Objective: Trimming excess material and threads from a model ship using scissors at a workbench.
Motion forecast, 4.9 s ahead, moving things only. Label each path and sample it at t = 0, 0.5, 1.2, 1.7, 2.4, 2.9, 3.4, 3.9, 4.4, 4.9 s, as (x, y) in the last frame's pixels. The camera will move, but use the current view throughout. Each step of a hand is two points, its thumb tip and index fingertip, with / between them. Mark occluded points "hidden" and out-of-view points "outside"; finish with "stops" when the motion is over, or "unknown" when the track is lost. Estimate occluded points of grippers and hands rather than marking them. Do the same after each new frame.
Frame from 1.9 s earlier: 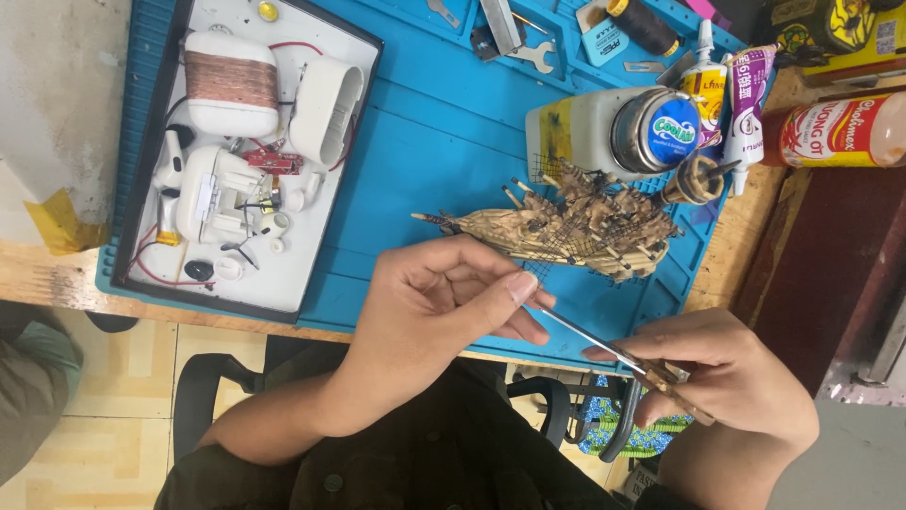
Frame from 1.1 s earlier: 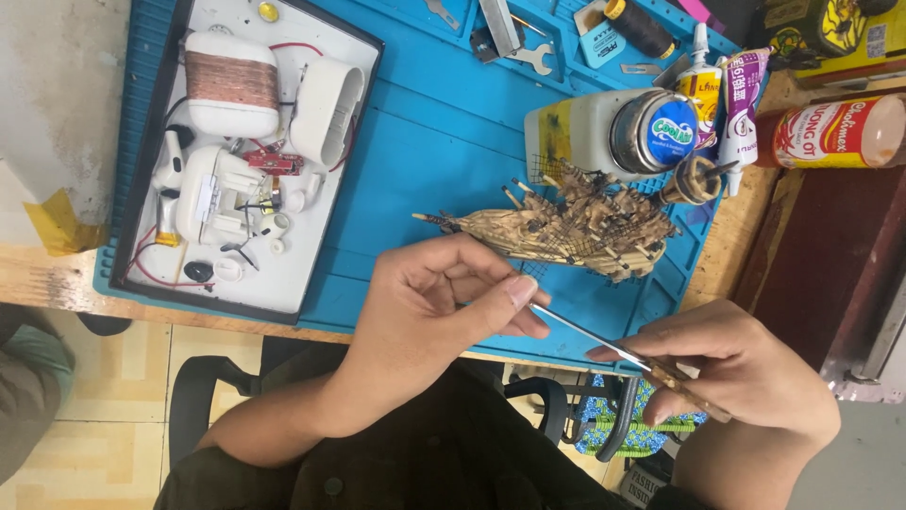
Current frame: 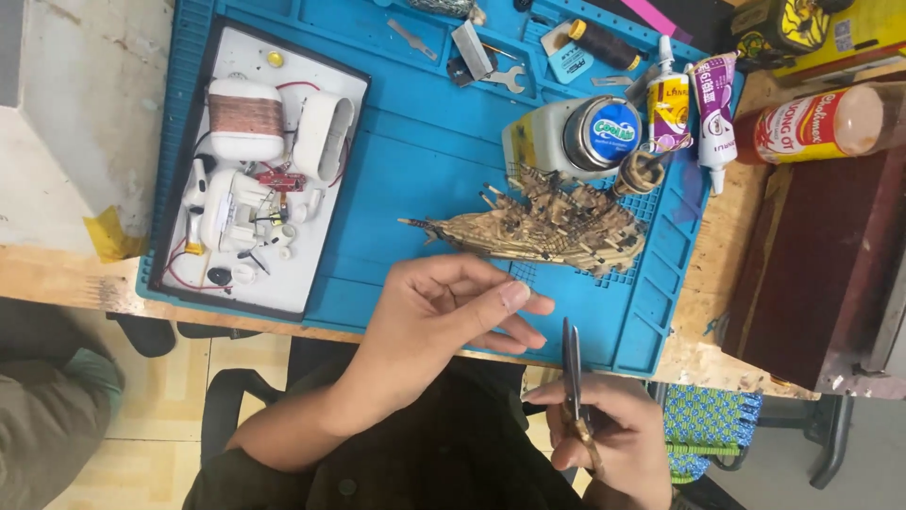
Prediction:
brass-handled scissors: (575, 404) (605, 383) (631, 360) (632, 342) (629, 343) (623, 346) (619, 345) (618, 345) (616, 350) (611, 348)
small piece of black mesh netting: (527, 283) (485, 271) (502, 264) stops
left hand: (519, 289)/(529, 303) (481, 267)/(496, 280) (489, 277)/(498, 287) (492, 274)/(499, 288) (491, 281)/(494, 291) stops
right hand: (563, 453)/(536, 397) (622, 435)/(569, 392) (657, 405)/(599, 390) (653, 379)/(594, 369) (652, 385)/(593, 370) (650, 393)/(590, 369) (644, 393)/(585, 362) (644, 401)/(584, 361) (629, 406)/(581, 363) (626, 402)/(577, 365)

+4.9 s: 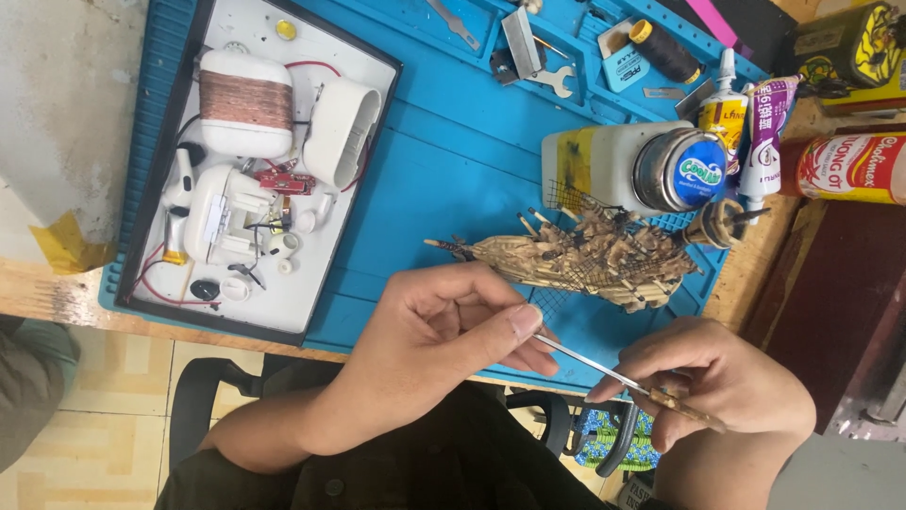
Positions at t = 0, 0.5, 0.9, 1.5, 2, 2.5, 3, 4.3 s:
brass-handled scissors: (637, 387) (642, 386) (645, 384) (646, 385) (639, 435) outside outside outside
small piece of black mesh netting: (548, 305) (548, 304) (549, 304) (550, 305) (547, 311) (562, 404) (517, 359) (536, 338)
left hand: (531, 325)/(536, 333) (532, 323)/(539, 330) (531, 325)/(541, 328) (532, 325)/(542, 328) (534, 332)/(551, 325) (559, 400)/(561, 399) (532, 373)/(493, 346) (539, 351)/(518, 334)
right hand: (654, 450)/(596, 399) (649, 447)/(600, 393) (644, 432)/(608, 388) (649, 434)/(610, 376) (660, 501)/(608, 435) outside outside outside

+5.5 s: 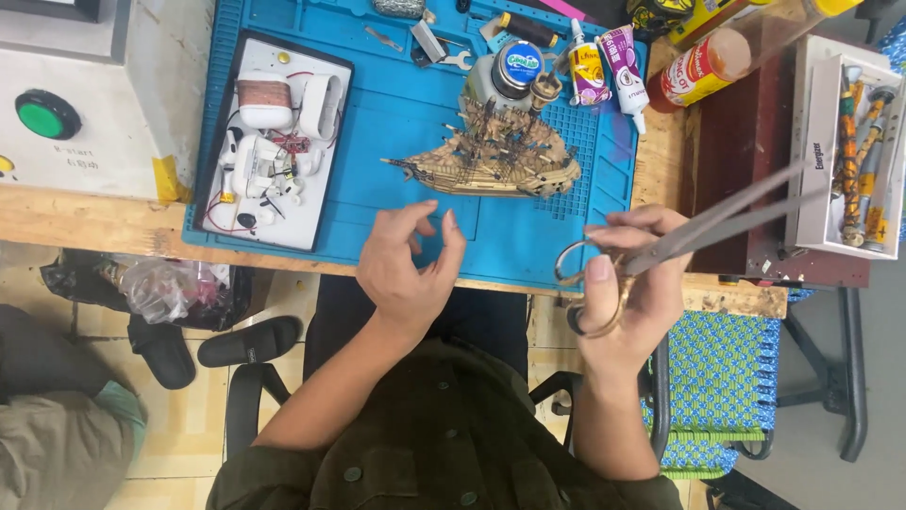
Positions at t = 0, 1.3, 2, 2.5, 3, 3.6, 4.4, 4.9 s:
brass-handled scissors: (648, 256) (520, 216) (571, 212) (580, 221) (623, 295) (624, 283) (627, 268) (631, 267)
small piece of black mesh netting: (443, 211) (444, 214) (507, 192) (510, 184) stops
left hand: (447, 212)/(430, 203) (443, 216)/(432, 209) (495, 194)/(518, 206) (501, 187)/(514, 189) (502, 190)/(513, 190) (503, 188)/(511, 180) stops
right hand: (588, 259)/(582, 232) (499, 221)/(501, 185) (544, 227)/(525, 199) (559, 250)/(535, 225) (609, 337)/(578, 279) (630, 318)/(589, 285) (634, 316)/(591, 258) (638, 310)/(598, 260)

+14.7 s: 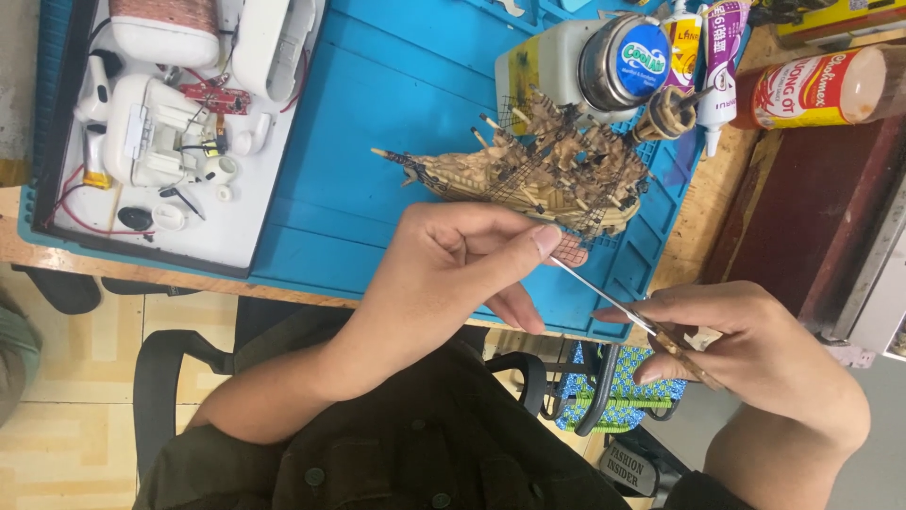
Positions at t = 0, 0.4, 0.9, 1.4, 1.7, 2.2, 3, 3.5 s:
brass-handled scissors: (644, 326) (649, 328) (653, 329) (650, 327) (649, 325) (652, 325) (621, 371) (555, 446)
small piece of black mesh netting: (571, 251) (573, 252) (574, 254) (575, 254) (573, 254) (574, 254) (575, 253) (510, 441)
left hand: (550, 242)/(574, 250) (552, 247)/(577, 251) (554, 248)/(578, 253) (554, 248)/(577, 254) (551, 246)/(577, 255) (553, 248)/(576, 254) (554, 261)/(575, 253) (502, 435)/(504, 437)
right hand: (638, 385)/(610, 318) (642, 383)/(612, 322) (644, 386)/(615, 321) (640, 388)/(611, 316) (638, 382)/(611, 314) (639, 377)/(614, 316) (626, 421)/(594, 365) (553, 482)/(527, 437)

